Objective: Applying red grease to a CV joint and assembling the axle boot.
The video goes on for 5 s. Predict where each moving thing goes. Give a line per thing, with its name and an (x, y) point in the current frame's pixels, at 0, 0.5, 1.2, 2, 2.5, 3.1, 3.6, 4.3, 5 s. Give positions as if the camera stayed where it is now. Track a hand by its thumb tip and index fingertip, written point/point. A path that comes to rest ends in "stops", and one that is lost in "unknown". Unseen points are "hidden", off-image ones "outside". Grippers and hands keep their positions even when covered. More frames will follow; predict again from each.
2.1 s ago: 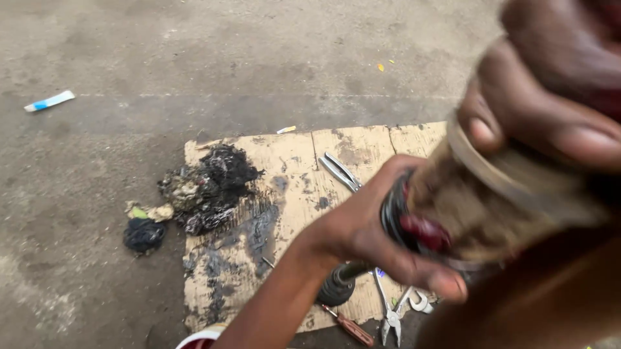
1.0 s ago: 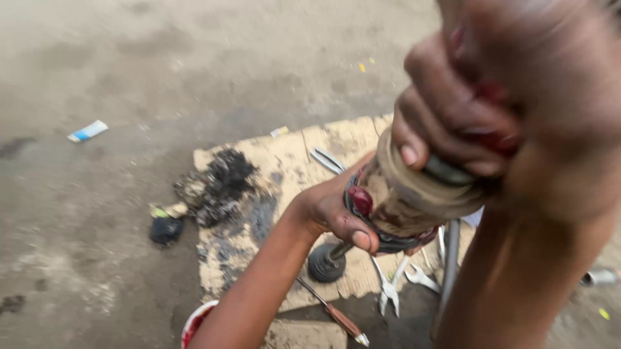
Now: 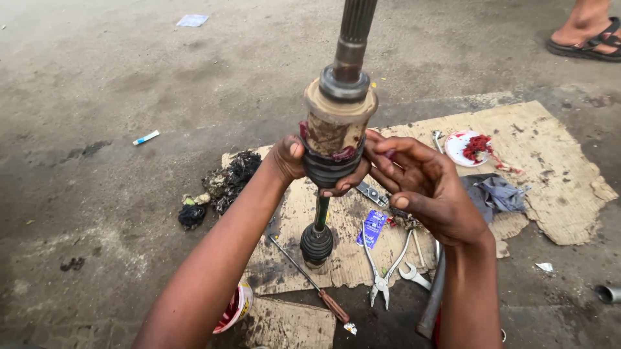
CV axle with black rubber boots: (332, 163) (351, 147) (355, 167) (311, 170) (315, 165) (325, 161) (338, 150) (358, 166) (361, 181)
left hand: (296, 148)/(374, 144) (336, 135)/(359, 134) (368, 200)/(381, 143) (298, 183)/(337, 141) (310, 183)/(344, 137) (339, 191)/(356, 135) (369, 176)/(365, 152) (383, 192)/(364, 150) (366, 215)/(373, 186)
right hand: (391, 199)/(379, 146) (318, 312)/(286, 279) (243, 299)/(229, 298) (322, 180)/(333, 122) (337, 188)/(344, 128) (367, 182)/(361, 128) (361, 205)/(378, 136) (341, 217)/(389, 157) (360, 228)/(391, 159)

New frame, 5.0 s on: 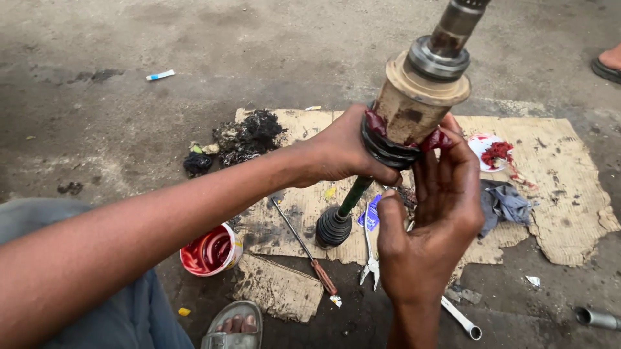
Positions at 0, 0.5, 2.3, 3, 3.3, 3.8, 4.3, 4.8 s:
CV axle with black rubber boots: (396, 147) (392, 139) hidden hidden (369, 135) (368, 115) (399, 97) (404, 105)
greasy brownish rag wad: (407, 199) (407, 199) (407, 199) (407, 199) (407, 199) (407, 199) (446, 200) (475, 82)
left hand: (395, 184)/(408, 155) (414, 176)/(410, 123) unknown
right hand: (393, 191)/(444, 117) (413, 211)/(439, 131) (225, 280)/(221, 263) (243, 280)/(235, 275) (246, 267)/(238, 265) (329, 210)/(337, 193) (453, 205)/(456, 197) (469, 97)/(477, 76)

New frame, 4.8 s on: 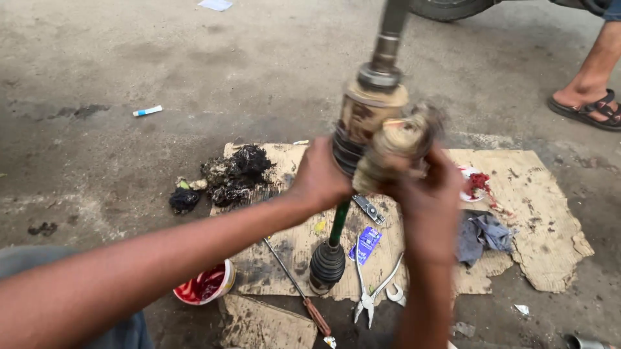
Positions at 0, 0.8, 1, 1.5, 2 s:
CV axle with black rubber boots: (354, 155) (372, 200) (369, 189) (367, 177) (368, 175)
greasy brownish rag wad: (400, 145) (486, 147) (494, 172) (458, 189) (409, 162)
left hand: (380, 180)/(369, 160) (368, 240)/(388, 192) (362, 230)/(371, 203) (363, 216)/(375, 179) (383, 214)/(393, 180)
right hand: (404, 153)/(414, 132) (467, 192)/(454, 161) (470, 187)/(509, 162) (464, 199)/(486, 199) (372, 184)/(408, 172)

